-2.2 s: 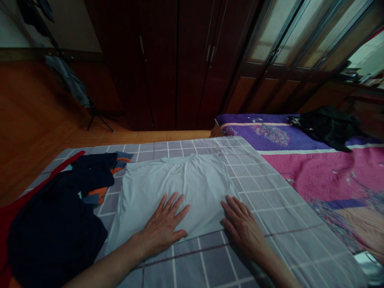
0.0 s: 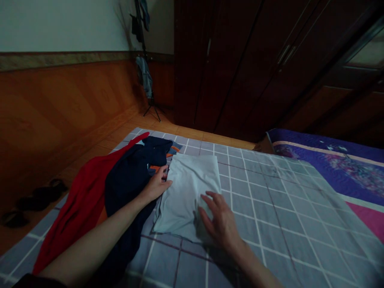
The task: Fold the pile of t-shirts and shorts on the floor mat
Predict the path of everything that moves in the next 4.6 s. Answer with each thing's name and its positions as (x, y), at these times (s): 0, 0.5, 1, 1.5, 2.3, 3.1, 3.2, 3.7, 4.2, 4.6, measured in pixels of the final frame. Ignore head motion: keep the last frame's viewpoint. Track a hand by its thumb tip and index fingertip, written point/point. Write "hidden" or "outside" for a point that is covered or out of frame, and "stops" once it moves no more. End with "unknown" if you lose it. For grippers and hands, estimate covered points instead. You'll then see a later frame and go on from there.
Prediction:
light gray t-shirt: (188, 195) (191, 197) (197, 200) stops
left hand: (172, 181)/(170, 167) (177, 169)/(175, 160) (174, 181)/(173, 163) (187, 232)/(189, 236) (218, 252)/(221, 238) (187, 208)/(184, 188) (189, 200)/(186, 184) (193, 169)/(190, 157) (185, 199)/(186, 179) (167, 218)/(168, 197)
right hand: (203, 207)/(200, 196) (218, 160)/(218, 164) (208, 165)/(209, 153) (200, 171)/(201, 160) stops

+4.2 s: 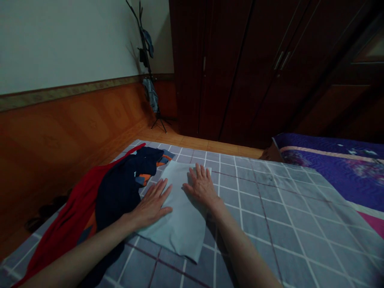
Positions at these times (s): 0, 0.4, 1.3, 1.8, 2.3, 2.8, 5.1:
light gray t-shirt: (180, 210) (180, 210) (175, 204) (178, 209) hidden outside (274, 209)
left hand: (170, 206)/(172, 186) (150, 225)/(153, 204) (149, 215)/(142, 217) (153, 216)/(153, 211) (243, 273)/(246, 255) (378, 223)/(353, 205) (279, 263)/(283, 238)
right hand: (184, 184)/(190, 169) (193, 287)/(182, 265) (195, 247)/(199, 247) (200, 245)/(196, 241) unknown

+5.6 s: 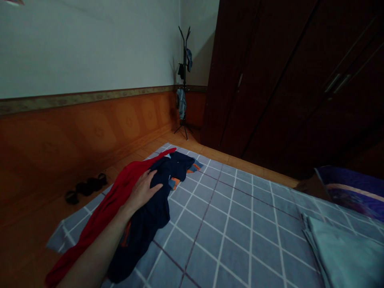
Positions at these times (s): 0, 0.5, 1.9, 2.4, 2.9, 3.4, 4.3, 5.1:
navy t-shirt with light blue stripes: (151, 204) (217, 221) (241, 229) (243, 223) (246, 228) (253, 238) (211, 203) (271, 227)
left hand: (160, 181)/(156, 170) (216, 205)/(219, 205) (203, 216)/(215, 205) (195, 184)/(194, 184) (213, 217)/(217, 218) (215, 210)/(208, 198) (191, 187)/(189, 182) (190, 155)/(191, 153)

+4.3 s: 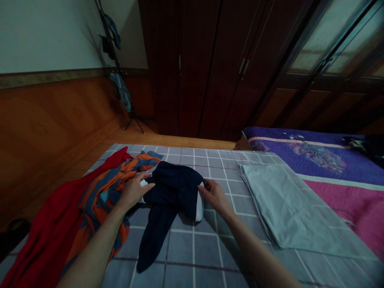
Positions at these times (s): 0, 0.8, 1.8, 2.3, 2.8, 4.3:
navy t-shirt with light blue stripes: (172, 190) (200, 188) (199, 202) (195, 226) (195, 226) (192, 224)
left hand: (153, 182)/(151, 177) (131, 151)/(134, 148) (147, 232)/(149, 238) (131, 287)/outside unknown

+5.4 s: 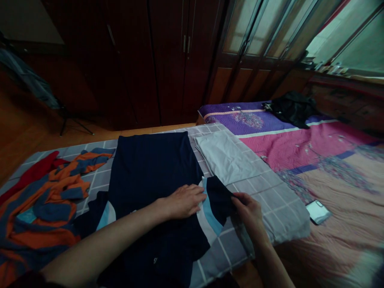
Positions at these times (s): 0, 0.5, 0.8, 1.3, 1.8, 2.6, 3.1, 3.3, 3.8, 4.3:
navy t-shirt with light blue stripes: (153, 196) (154, 198) (155, 195) (157, 193) (158, 196) (155, 181) (158, 180) (160, 181) (160, 182) (161, 178)
left hand: (199, 207)/(206, 201) (199, 171)/(198, 175) (195, 181)/(199, 176) (196, 183)/(206, 178) (109, 176)/(115, 169) (61, 215)/(52, 218) (61, 228)/(79, 210) (74, 224)/(80, 205) (111, 218)/(123, 206) (102, 217)/(101, 219)
right hand: (232, 194)/(232, 195) (196, 228)/(187, 216) (214, 228)/(208, 218) (218, 235)/(212, 233) (193, 212)/(185, 213) (121, 228)/(109, 208) (113, 256)/(101, 233) (116, 255)/(102, 233) (127, 207)/(120, 213) (127, 203)/(119, 197)

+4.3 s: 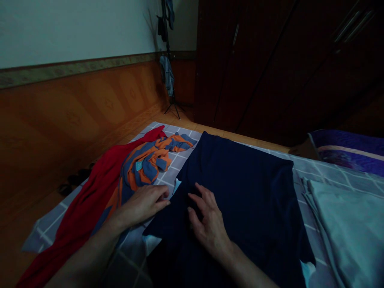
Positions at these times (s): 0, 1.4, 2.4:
left hand: (169, 203)/(167, 203) (173, 184)/(177, 180) (159, 214)/(176, 197)
right hand: (192, 208)/(187, 195) (174, 238)/(171, 214) (171, 247)/(170, 216)

